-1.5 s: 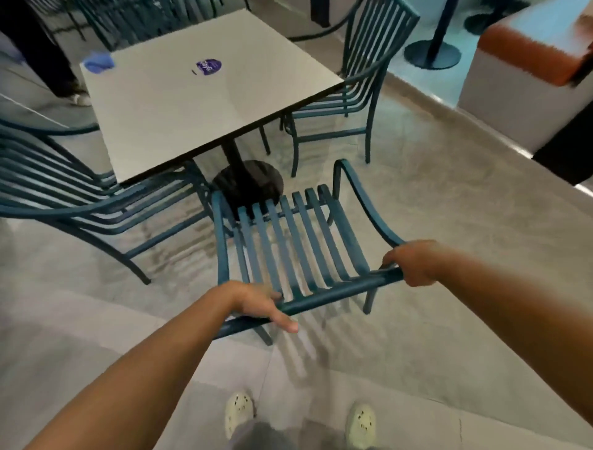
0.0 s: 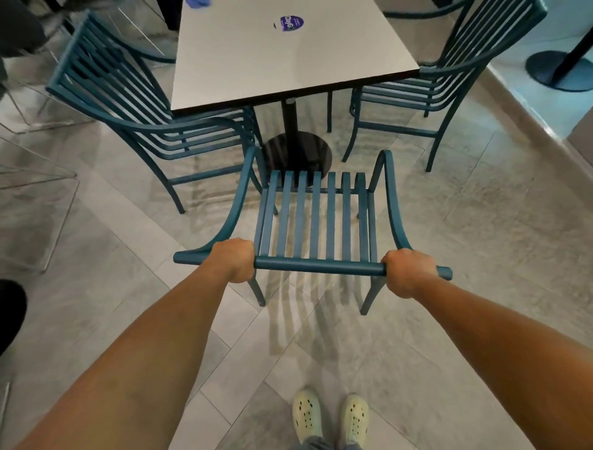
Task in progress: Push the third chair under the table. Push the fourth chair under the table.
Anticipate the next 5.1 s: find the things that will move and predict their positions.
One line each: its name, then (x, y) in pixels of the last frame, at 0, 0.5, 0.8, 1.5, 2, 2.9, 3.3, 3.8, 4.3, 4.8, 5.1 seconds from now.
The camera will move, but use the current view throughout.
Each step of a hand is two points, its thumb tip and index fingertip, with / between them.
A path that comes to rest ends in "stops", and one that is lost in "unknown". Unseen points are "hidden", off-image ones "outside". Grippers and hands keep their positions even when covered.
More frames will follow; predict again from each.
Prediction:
teal slatted metal armchair: (313, 232) (314, 211) (312, 196) (307, 181) (310, 181) (308, 181) (308, 181) (319, 184) stops
left hand: (245, 266)/(250, 263) (268, 239)/(272, 237) (276, 218)/(277, 216) (271, 196)/(272, 195) (279, 195)/(277, 191) (283, 197)/(281, 192) (281, 204)/(282, 196) (349, 153)/(349, 150) (479, 114)/(466, 116) (500, 78)/(488, 81) (526, 33)/(513, 36)
right hand: (391, 272)/(384, 268) (406, 218)/(399, 217) (402, 191)/(396, 192) (394, 172)/(387, 171) (396, 169)/(392, 168) (402, 171)/(395, 168) (396, 175)/(389, 170) (438, 142)/(434, 129) (559, 108)/(545, 96) (592, 58)/(577, 51) outside/(590, 11)

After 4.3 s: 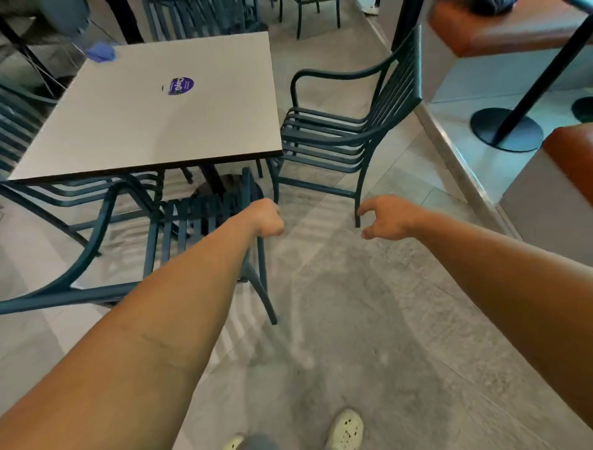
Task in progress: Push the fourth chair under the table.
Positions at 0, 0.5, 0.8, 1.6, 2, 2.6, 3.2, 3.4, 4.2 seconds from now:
teal slatted metal armchair: (347, 139) (347, 139) (347, 139) (347, 139) (344, 130) (336, 136) (325, 150) (319, 150) (313, 150)
left hand: (279, 229)/(276, 226) (337, 177)/(331, 177) (377, 127)/(369, 127) (432, 58)/(403, 83) (434, 57)/(400, 81) (415, 86)/(408, 93) (407, 98)/(402, 99) (400, 98)/(396, 99) (391, 98)/(386, 98)
right hand: (358, 232)/(356, 212) (419, 169)/(412, 157) (449, 119)/(441, 110) (457, 39)/(440, 30) (438, 36)/(418, 33) (418, 42)/(411, 49) (396, 46)/(395, 52) (387, 46)/(388, 51) (380, 45)/(378, 52)

